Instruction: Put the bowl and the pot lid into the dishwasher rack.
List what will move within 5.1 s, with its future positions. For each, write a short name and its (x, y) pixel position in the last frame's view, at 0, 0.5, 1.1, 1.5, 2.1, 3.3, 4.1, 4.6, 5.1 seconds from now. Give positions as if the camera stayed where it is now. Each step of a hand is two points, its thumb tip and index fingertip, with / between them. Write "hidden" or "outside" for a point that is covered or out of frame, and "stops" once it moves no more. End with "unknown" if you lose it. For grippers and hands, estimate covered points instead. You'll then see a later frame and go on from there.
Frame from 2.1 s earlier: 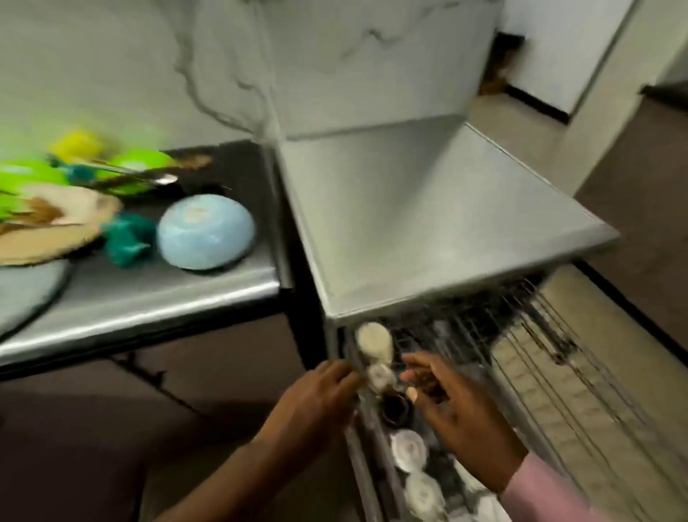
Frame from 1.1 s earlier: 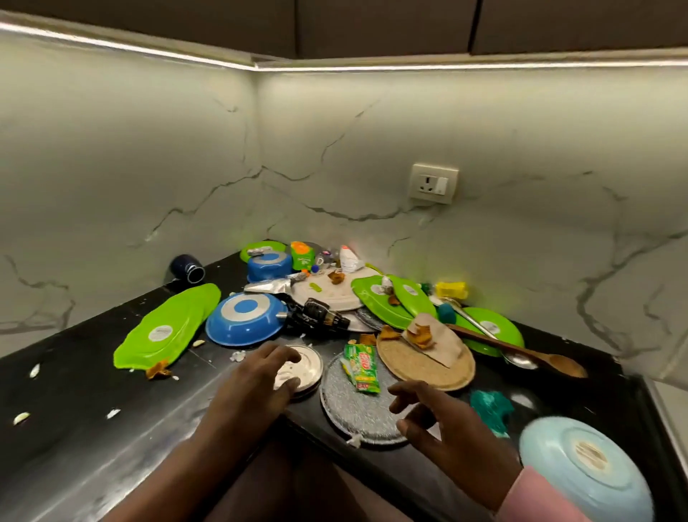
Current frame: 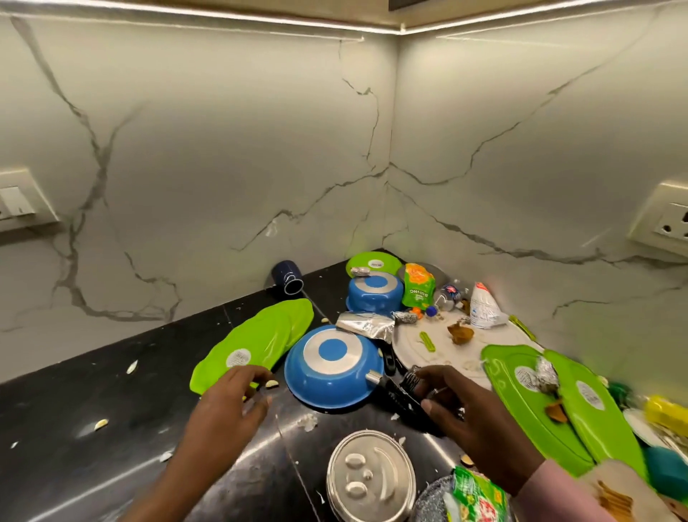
dark blue cup: (287, 277) (287, 277) (293, 272) (304, 266) (302, 260) (314, 457) hidden hidden hidden
steel bowl: (432, 276) (432, 276) (432, 276) (432, 276) (419, 281) outside hidden hidden hidden
left hand: (268, 406)/(274, 383) (292, 292)/(269, 293) (309, 285)/(273, 279) (317, 273)/(290, 267) (313, 265)/(288, 253) (309, 498)/(320, 402) unknown
right hand: (425, 405)/(415, 379) (421, 376)/(415, 348) (459, 348)/(454, 326) (455, 312)/(451, 299) (414, 288)/(410, 261) outside unknown

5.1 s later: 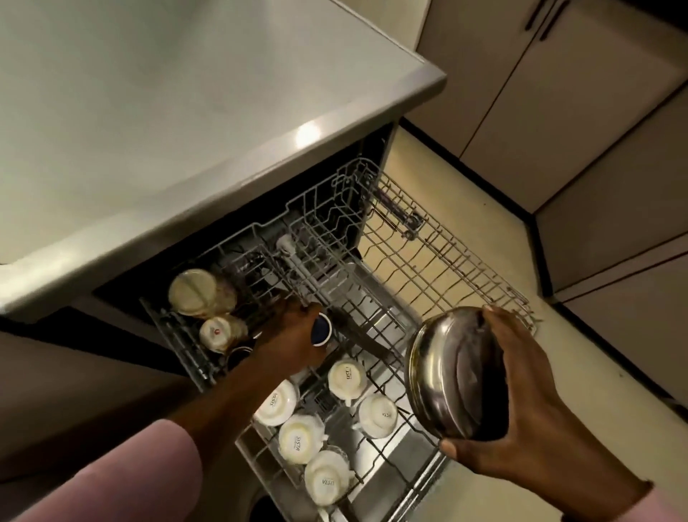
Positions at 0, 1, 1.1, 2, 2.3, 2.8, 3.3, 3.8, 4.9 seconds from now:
steel bowl: (456, 375) (442, 334) (435, 341) (409, 346) (410, 356) (394, 373) (398, 371) (421, 348) (421, 348)
left hand: (330, 349)/(318, 308) (329, 349)/(316, 294) (328, 343)/(315, 290) (297, 462)/(318, 408) (311, 487)/(325, 425) (325, 469)/(340, 411) (331, 456)/(344, 402) outside/(106, 446) unknown
right hand: (448, 479)/(493, 306) (445, 381)/(471, 273) (439, 383)/(463, 276) (406, 397)/(419, 295) (405, 408)/(421, 307) (420, 410)/(384, 338) (395, 393)/(395, 320) (262, 492)/(205, 363) unknown

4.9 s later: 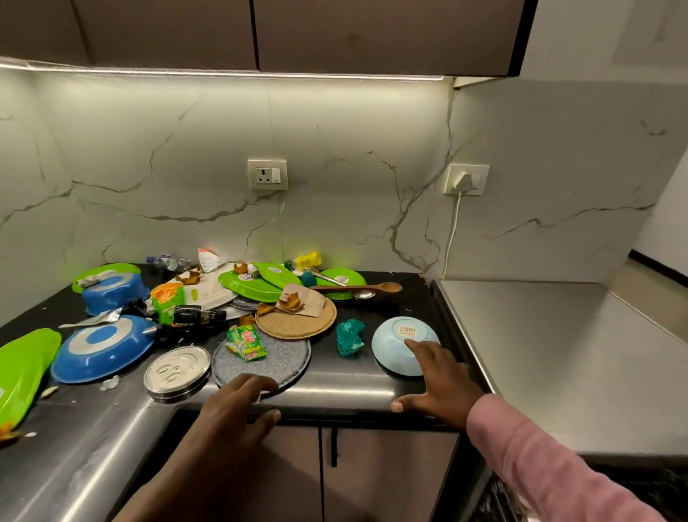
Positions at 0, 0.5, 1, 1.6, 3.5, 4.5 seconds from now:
light blue bowl: (404, 344) (402, 352) (397, 335) (350, 292) outside (614, 518)
steel pot lid: (177, 371) (177, 371) (177, 371) (177, 371) (494, 417) outside
left hand: (283, 416)/(283, 388) (325, 320)/(319, 314) (307, 312)/(298, 307) (249, 334)/(242, 326) (498, 484)/(489, 398) outside/(598, 505)
right hand: (389, 406)/(405, 337) (399, 358)/(392, 313) (395, 337)/(392, 296) (351, 298)/(340, 261) outside outside/(632, 489)

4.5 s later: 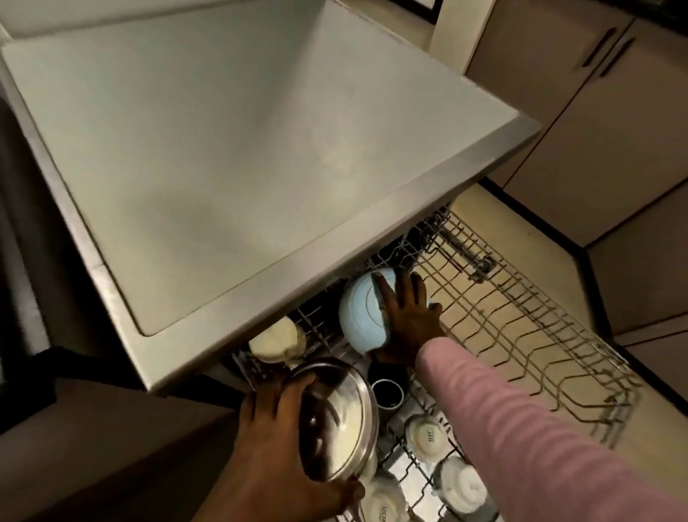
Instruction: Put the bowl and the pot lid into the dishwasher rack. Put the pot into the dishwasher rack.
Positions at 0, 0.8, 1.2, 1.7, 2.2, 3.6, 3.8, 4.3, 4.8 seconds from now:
steel pot lid: (333, 422) (378, 364) (455, 332) (440, 339) (435, 347) stops
left hand: (363, 497)/(325, 363) (412, 427)/(376, 326) (499, 366)/(433, 320) (479, 356)/(412, 336) (403, 382)/(401, 349) unknown
right hand: (370, 354)/(378, 273) (417, 296)/(444, 272) (563, 382)/(577, 362) (568, 408)/(577, 387) (575, 383)/(576, 353) unknown

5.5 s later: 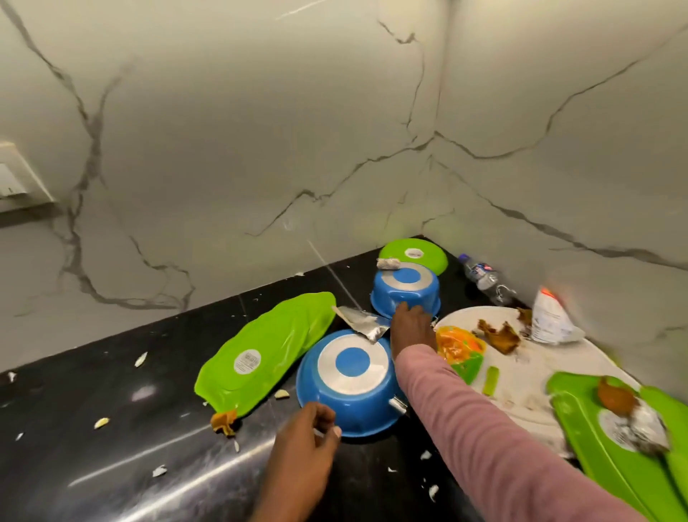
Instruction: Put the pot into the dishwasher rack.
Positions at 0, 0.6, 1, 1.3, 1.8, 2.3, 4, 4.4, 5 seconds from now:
small blue saucepan: (405, 290) (429, 254) (543, 195) (659, 211) outside hidden hidden hidden hidden
blue frying pan: (351, 381) (351, 381) (347, 380) (334, 343) (387, 362) hidden hidden hidden hidden
left hand: (338, 430)/(336, 423) (367, 443)/(370, 433) (423, 406)/(409, 418) (375, 379)/(364, 386) (393, 443)/(393, 444) unknown
right hand: (407, 316)/(405, 310) (426, 314)/(434, 316) (541, 304)/(543, 297) (665, 348)/(676, 338) outside unknown

